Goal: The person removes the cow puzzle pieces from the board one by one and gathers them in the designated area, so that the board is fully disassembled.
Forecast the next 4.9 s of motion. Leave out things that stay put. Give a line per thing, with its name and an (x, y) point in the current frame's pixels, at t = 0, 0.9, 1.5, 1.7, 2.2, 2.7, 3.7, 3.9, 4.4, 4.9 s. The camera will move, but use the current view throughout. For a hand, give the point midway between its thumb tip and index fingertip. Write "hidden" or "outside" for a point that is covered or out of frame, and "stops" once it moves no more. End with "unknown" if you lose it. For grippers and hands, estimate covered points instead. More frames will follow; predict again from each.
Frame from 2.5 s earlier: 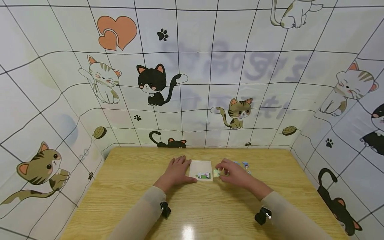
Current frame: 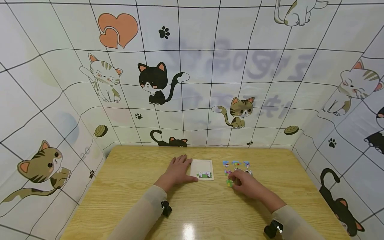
white and green cow puzzle piece: (202, 175) (202, 175) (201, 175) (202, 174) (202, 175) (202, 175) (202, 174) (202, 173) (203, 172) (209, 171)
right hand: (233, 183) (219, 176) (203, 175) (202, 176) (203, 176) (202, 176) (203, 175) (204, 174) (205, 173) (211, 172)

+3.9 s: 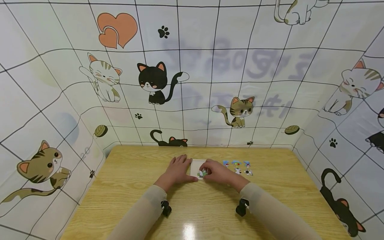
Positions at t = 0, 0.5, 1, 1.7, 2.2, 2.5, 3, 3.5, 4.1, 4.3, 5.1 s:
white and green cow puzzle piece: (202, 173) (203, 172) (209, 171) (224, 173) (232, 176) (238, 179) (240, 182) stops
right hand: (204, 174) (205, 173) (211, 172) (225, 174) (234, 178) (239, 180) (241, 184) (241, 184) (241, 184) (241, 184) (236, 178)

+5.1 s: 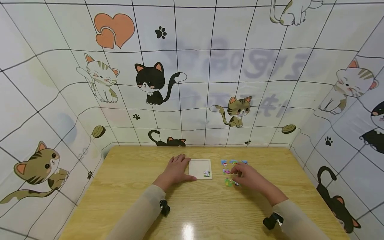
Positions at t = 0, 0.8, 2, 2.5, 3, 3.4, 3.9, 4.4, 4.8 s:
cow puzzle corner piece: (207, 174) (206, 174) (207, 173) (207, 173) (207, 173) (209, 171) (216, 170) (226, 170) (234, 171)
right hand: (234, 177) (209, 172) (207, 175) (207, 175) (208, 174) (210, 172) (216, 171) (227, 172) (235, 173)

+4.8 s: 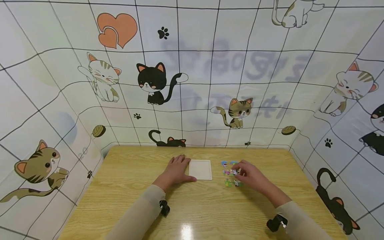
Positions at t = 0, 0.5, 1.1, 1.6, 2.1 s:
cow puzzle corner piece: (235, 172) (240, 175) (247, 179) (249, 182) (250, 183)
right hand: (236, 173) (241, 177) (248, 180) (251, 183) (252, 183)

